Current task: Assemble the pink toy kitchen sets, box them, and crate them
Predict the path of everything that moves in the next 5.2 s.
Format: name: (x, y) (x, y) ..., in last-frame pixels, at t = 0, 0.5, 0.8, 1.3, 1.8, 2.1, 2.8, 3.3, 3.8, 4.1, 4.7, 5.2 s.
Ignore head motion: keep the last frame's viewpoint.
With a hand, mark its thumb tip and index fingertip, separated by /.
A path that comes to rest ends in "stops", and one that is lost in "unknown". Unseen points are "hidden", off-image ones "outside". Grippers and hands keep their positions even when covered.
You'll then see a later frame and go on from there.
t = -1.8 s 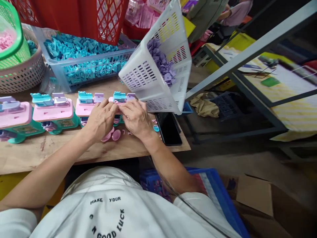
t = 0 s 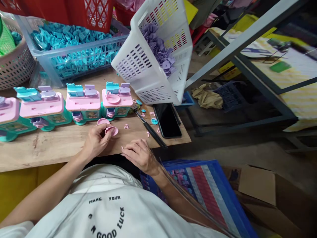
pink toy pan: (112, 132) (114, 134) (112, 134) (112, 133) (113, 133) (108, 133) (74, 107) (76, 106) stops
small pink plastic clip: (122, 148) (118, 137) (112, 132) (111, 132) (112, 133) (107, 133) hidden hidden hidden hidden hidden hidden
small pink plastic clip: (127, 126) (127, 126) (127, 126) (127, 126) hidden hidden hidden hidden (125, 126) (124, 128) (105, 136) (114, 131)
left hand: (113, 131)/(114, 131) (113, 133)/(115, 134) (113, 133)/(115, 136) (112, 133)/(116, 135) (111, 135)/(114, 131) (108, 134)/(110, 137) (66, 109)/(72, 97) (72, 115)/(76, 105) (100, 131)/(98, 130) (100, 133)/(94, 133) (98, 131)/(98, 136) (99, 132)/(98, 136)
right hand: (122, 154)/(120, 151) (119, 140)/(118, 140) (115, 134)/(114, 134) (114, 135)/(113, 136) (112, 134)/(111, 137) (109, 138)/(106, 133) (72, 109)/(80, 111) (102, 112)/(97, 107) (125, 127)/(125, 127) (127, 127)/(125, 126) (105, 135)/(107, 134) (115, 130)/(117, 134)

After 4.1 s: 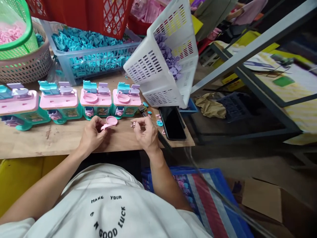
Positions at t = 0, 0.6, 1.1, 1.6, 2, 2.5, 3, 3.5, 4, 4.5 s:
pink toy pan: (106, 126) (107, 127) (108, 128) (107, 129) (107, 130) (95, 130) (48, 106) (50, 105) (54, 105) (55, 107)
small pink plastic clip: (133, 124) (115, 130) (122, 128) (107, 125) (105, 127) hidden hidden hidden hidden hidden
left hand: (109, 128)/(103, 128) (107, 126)/(106, 131) (108, 127)/(107, 132) (107, 129)/(107, 132) (106, 130)/(106, 133) (97, 127)/(96, 133) (33, 111)/(35, 100) (39, 113)/(47, 100) (46, 112)/(55, 104) (43, 109)/(51, 99)
right hand: (135, 124)/(133, 124) (114, 130)/(116, 130) (123, 127)/(124, 131) (110, 127)/(111, 130) (108, 129)/(109, 133) (96, 137)/(93, 129) (48, 108)/(55, 110) (50, 107)/(57, 109) (50, 105)/(56, 110) (48, 106)/(59, 108)

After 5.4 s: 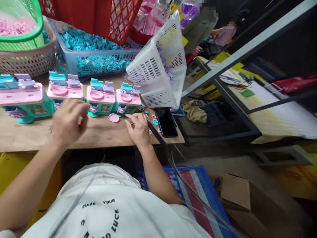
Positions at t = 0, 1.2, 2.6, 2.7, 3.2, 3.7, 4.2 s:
pink toy pan: (114, 118) (115, 127) (102, 125) stops
small pink plastic clip: hidden hidden (117, 126) (116, 125) (104, 124) (102, 125) (101, 124)
left hand: (85, 114)/(91, 109) (113, 127)/(121, 124) (104, 122)/(103, 122) (103, 123)/(102, 123) (103, 124)/(99, 127) (100, 126)/(98, 128) (99, 126)/(99, 126)
right hand: (124, 121)/(121, 118) (121, 127)/(117, 128) (119, 126)/(117, 129) (117, 126)/(117, 129) (106, 124)/(107, 127) (104, 126)/(105, 128) (104, 127)/(104, 130)

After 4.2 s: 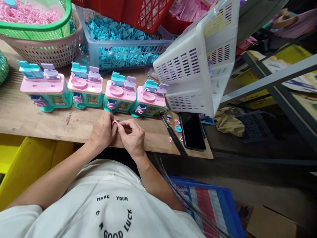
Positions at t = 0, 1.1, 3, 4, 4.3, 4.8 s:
pink toy pan: (114, 123) (36, 95) (41, 103) stops
left hand: (114, 122)/(113, 121) (29, 97)/(39, 100) outside outside outside outside
right hand: (119, 124)/(118, 127) (45, 101)/(51, 106) outside outside outside outside

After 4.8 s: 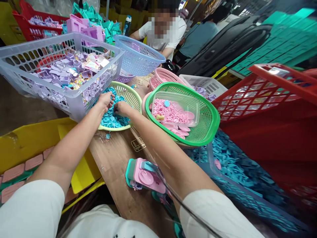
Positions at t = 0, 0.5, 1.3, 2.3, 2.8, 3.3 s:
handful of blue plastic pieces: (112, 99) (112, 99) (110, 102) (112, 98) (111, 101) (112, 105)
left hand: (115, 93)/(113, 95) (113, 92)/(113, 95) (113, 91)/(113, 95) (112, 92)/(115, 92) (111, 92)/(115, 95) (111, 103)/(112, 102)
right hand: (115, 114)/(114, 113) (114, 109)/(111, 103) (117, 97)/(116, 96) (122, 89)/(117, 87) (115, 112)/(114, 108) (116, 111)/(116, 106)

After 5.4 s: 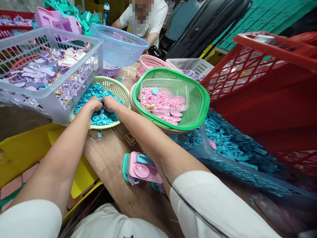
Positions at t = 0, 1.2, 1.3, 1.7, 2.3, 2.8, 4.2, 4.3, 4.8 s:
handful of blue plastic pieces: (101, 104) (109, 97) (128, 104) outside outside outside outside outside outside
left hand: (106, 108)/(102, 106) (115, 100)/(109, 103) (136, 107)/(128, 112) outside outside/(213, 237) outside outside outside outside
right hand: (105, 107)/(101, 106) (121, 102)/(115, 102) (141, 110)/(135, 110) outside outside outside outside outside outside

